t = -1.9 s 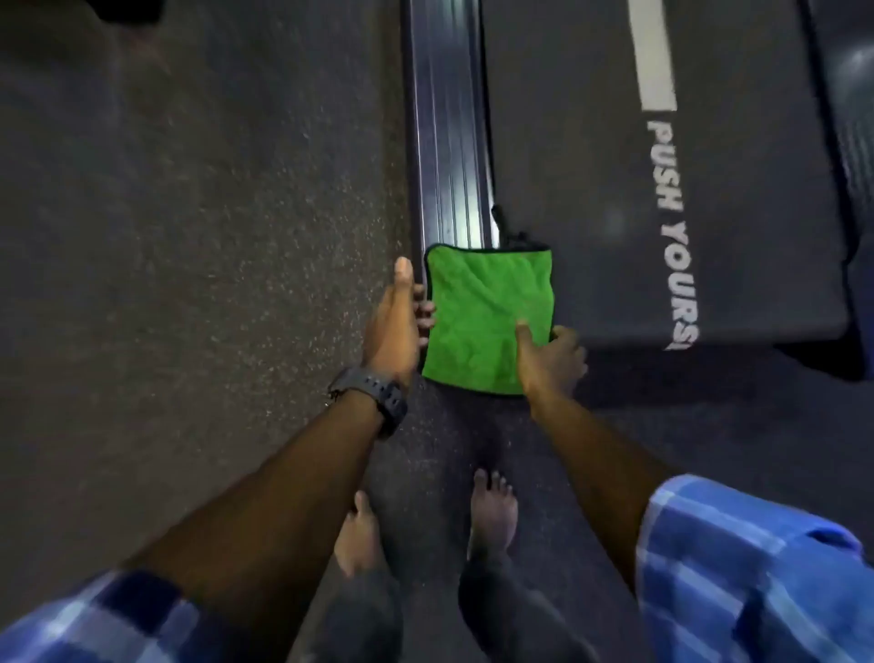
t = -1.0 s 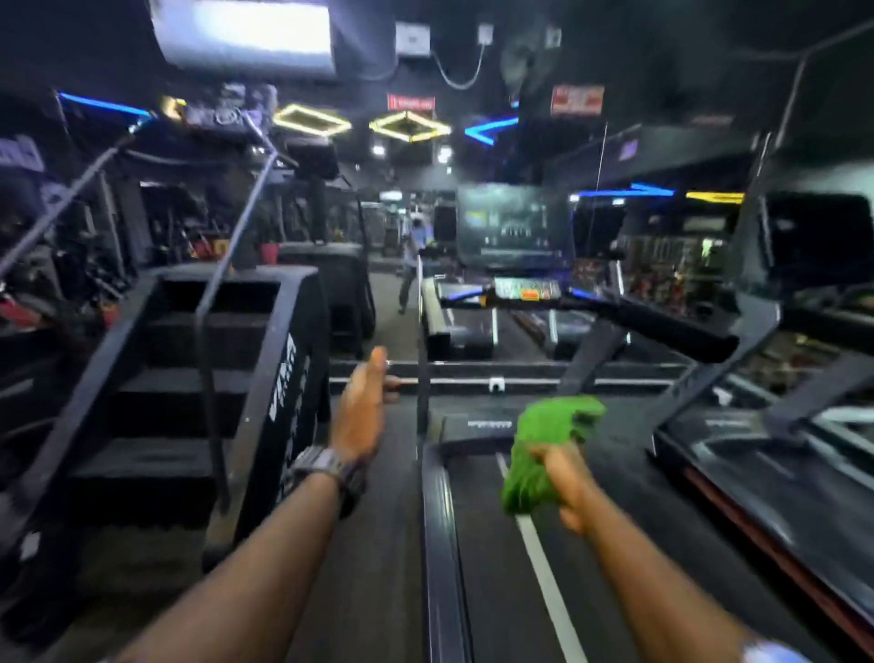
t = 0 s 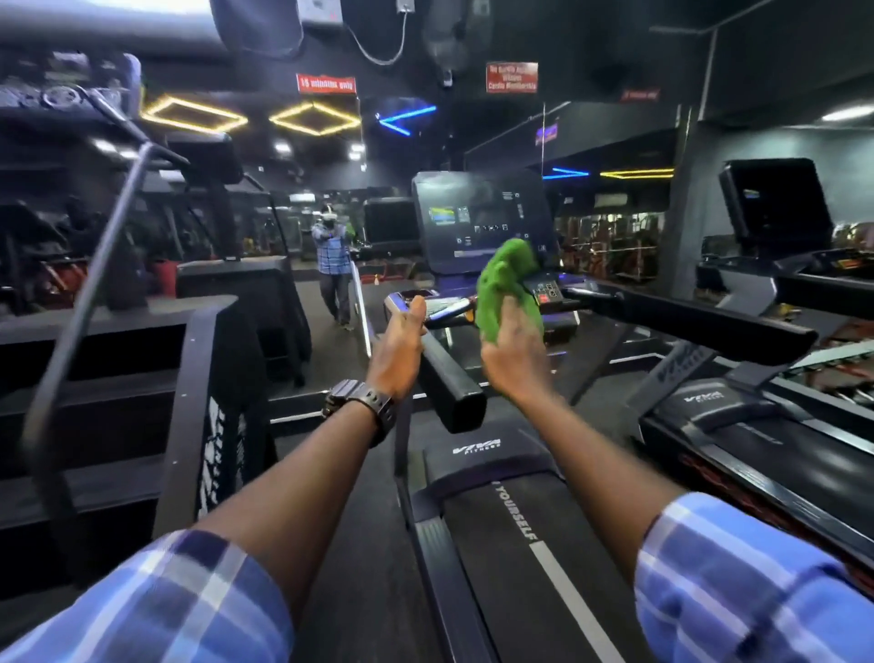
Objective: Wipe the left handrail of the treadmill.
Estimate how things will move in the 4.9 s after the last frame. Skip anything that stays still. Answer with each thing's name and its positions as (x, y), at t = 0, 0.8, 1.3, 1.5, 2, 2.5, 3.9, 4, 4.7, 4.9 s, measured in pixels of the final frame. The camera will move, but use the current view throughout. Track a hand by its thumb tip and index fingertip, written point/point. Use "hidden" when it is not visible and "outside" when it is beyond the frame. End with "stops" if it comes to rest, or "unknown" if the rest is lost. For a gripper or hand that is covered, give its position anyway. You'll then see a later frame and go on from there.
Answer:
green cleaning cloth: (508, 287) (430, 364) (434, 373) (445, 402) (460, 418) (452, 394) (469, 366) (462, 364) (447, 375) (427, 366)
left hand: (424, 292)/(435, 322) (424, 318)/(433, 337) (418, 326)/(429, 347) (419, 328)/(432, 347) (412, 327)/(428, 350) (419, 329)/(432, 347) (422, 331)/(428, 349) (421, 336)/(429, 349) (403, 358)/(426, 338) (402, 356)/(423, 334)
right hand: (487, 339)/(503, 302) (418, 375)/(418, 369) (422, 390)/(420, 376) (436, 429)/(441, 428) (457, 455)/(459, 451) (431, 421)/(438, 425) (440, 372)/(460, 360) (433, 374)/(447, 358) (429, 414)/(425, 405) (421, 391)/(416, 366)

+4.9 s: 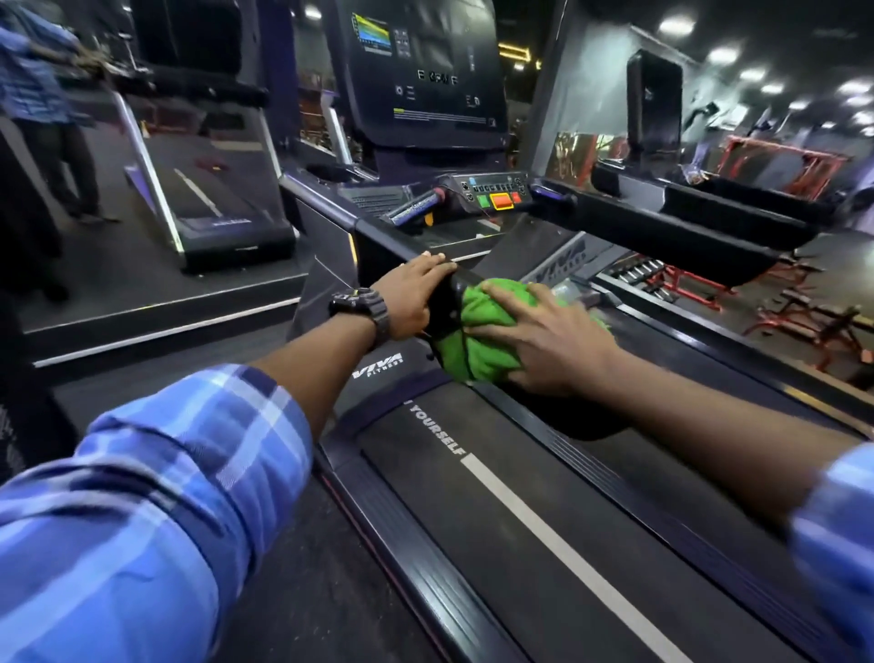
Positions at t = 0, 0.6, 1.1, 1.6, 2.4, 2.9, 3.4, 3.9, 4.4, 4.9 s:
green cleaning cloth: (503, 328) (456, 292) (436, 280) (416, 273) (397, 253) (414, 266) (477, 296) (559, 349) (604, 380) (639, 399)
left hand: (418, 302)/(449, 262) (395, 274)/(417, 245) (373, 251)/(403, 232) (350, 231)/(374, 218) (334, 222)/(357, 213) (348, 218)/(358, 223) (418, 246)/(418, 258) (491, 301)/(489, 307) (529, 324)/(530, 323) (575, 328)/(556, 331)
right hand: (501, 373)/(473, 327) (443, 322)/(421, 284) (425, 310)/(404, 279) (407, 299)/(389, 276) (363, 298)/(362, 270) (380, 319)/(376, 309) (435, 337)/(419, 312) (517, 400)/(498, 370) (560, 434)/(546, 388) (612, 361)/(595, 347)

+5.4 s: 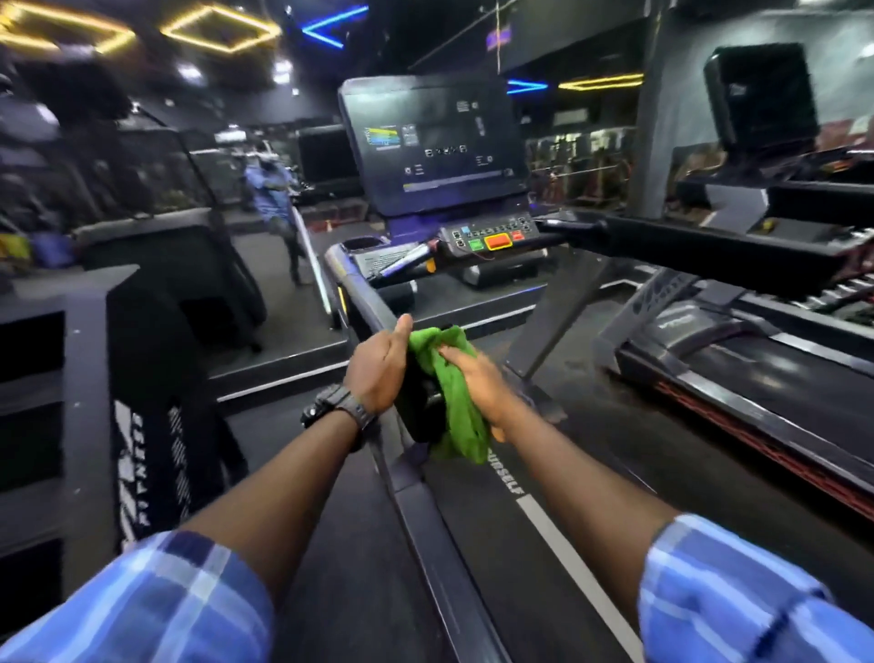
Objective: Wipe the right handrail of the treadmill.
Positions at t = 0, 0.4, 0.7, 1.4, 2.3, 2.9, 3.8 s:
green cleaning cloth: (451, 387) (439, 373) (434, 419) (399, 331) (389, 310) (371, 299) (357, 272)
left hand: (407, 317)/(410, 358) (405, 320)/(403, 335) (407, 350)/(402, 335) (406, 337)/(394, 328) (384, 287)/(376, 297) (373, 283)/(371, 294) (364, 256)/(360, 270)
right hand: (434, 355)/(425, 362) (419, 338)/(407, 353) (425, 359)/(415, 393) (404, 297)/(392, 331) (389, 287)/(377, 312) (373, 279)/(369, 300) (358, 274)/(356, 270)

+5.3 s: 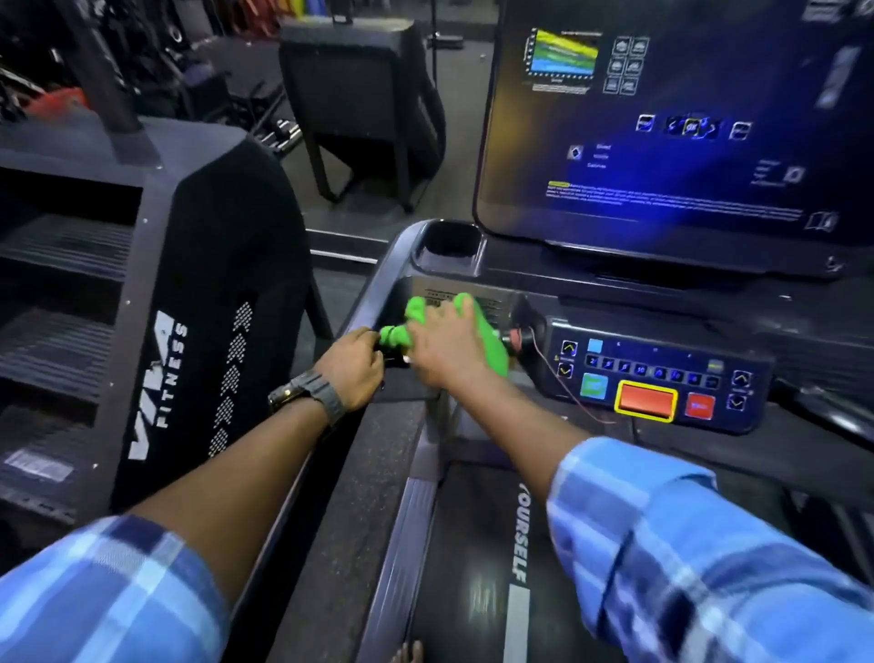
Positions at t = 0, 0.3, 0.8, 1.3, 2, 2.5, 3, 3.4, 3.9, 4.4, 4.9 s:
green cleaning cloth: (448, 332) (474, 322) (466, 320) (439, 321) (447, 320) (470, 309) (438, 263) stops
left hand: (375, 351)/(374, 356) (377, 327)/(382, 330) (388, 309)/(388, 310) (394, 290)/(391, 290) (398, 256)/(390, 256) (396, 249)/(393, 253) (413, 228)/(411, 232) (423, 237)/(418, 233) (422, 231)/(419, 237) (425, 222)/(420, 228) (420, 219)/(421, 222)
right hand: (418, 347)/(419, 332) (470, 325)/(485, 309) (443, 325)/(457, 317) (427, 335)/(439, 319) (458, 335)/(453, 338) (487, 321)/(487, 324) (450, 273)/(439, 262) (442, 263)/(441, 254) (433, 245)/(436, 239) (439, 234)/(441, 237) (433, 236)/(440, 245)

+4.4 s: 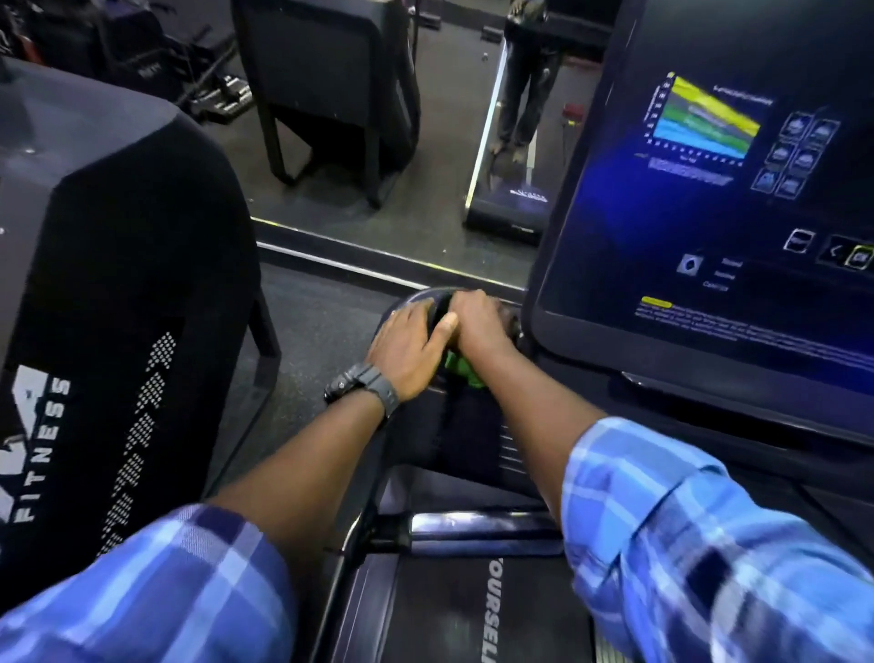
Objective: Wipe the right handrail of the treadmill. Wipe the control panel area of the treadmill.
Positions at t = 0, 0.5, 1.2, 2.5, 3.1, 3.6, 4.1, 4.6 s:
green cleaning cloth: (462, 365) (459, 359) (456, 389) (522, 461) (445, 350) (518, 424) (793, 517) (817, 558)
left hand: (448, 318)/(432, 311) (443, 315)/(435, 304) (438, 308)/(435, 310) (500, 431)/(474, 420) (442, 429)/(401, 402) (455, 416)/(418, 383) (799, 583)/(667, 478) (767, 561)/(689, 508)
right hand: (456, 317)/(455, 316) (448, 321)/(452, 327) (438, 347)/(443, 330) (547, 467)/(504, 463) (460, 326)/(475, 291) (526, 455)/(482, 430) (812, 503)/(766, 481) (797, 537)/(748, 500)

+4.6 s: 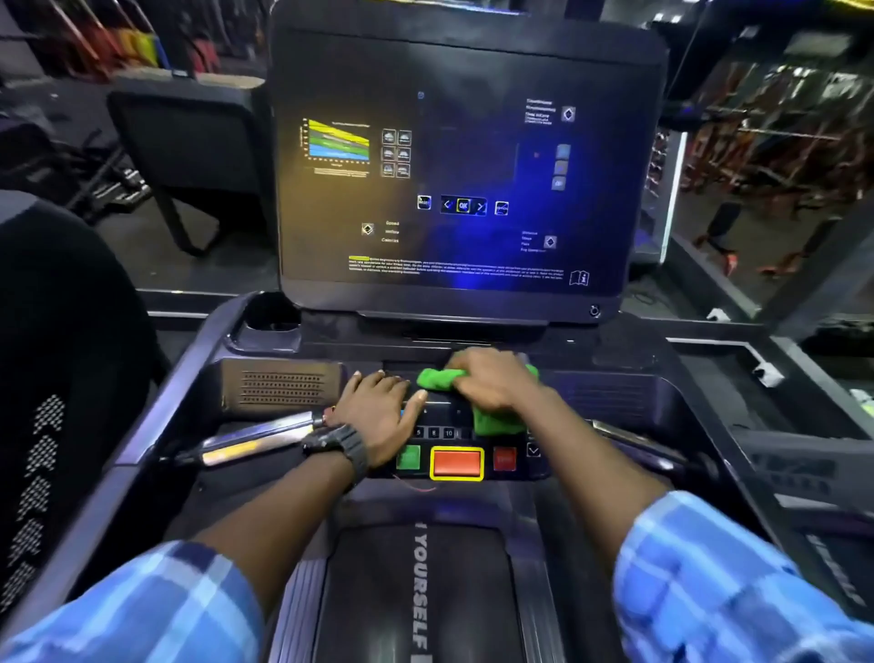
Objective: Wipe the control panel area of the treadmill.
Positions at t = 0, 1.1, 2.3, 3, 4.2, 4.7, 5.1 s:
green cleaning cloth: (482, 396) (656, 452) (630, 446) (600, 467) (637, 351) (641, 357) (686, 403)
left hand: (421, 395)/(408, 389) (592, 411)/(565, 404) (615, 411)/(610, 388) (624, 392)/(611, 376) (620, 358)/(610, 342) (637, 365)/(621, 354) (708, 453)/(664, 439)
right hand: (459, 383)/(444, 374) (650, 448)/(660, 444) (618, 495)/(632, 428) (586, 454)/(594, 426) (628, 330)/(636, 331) (625, 349)/(634, 329) (684, 424)/(689, 385)

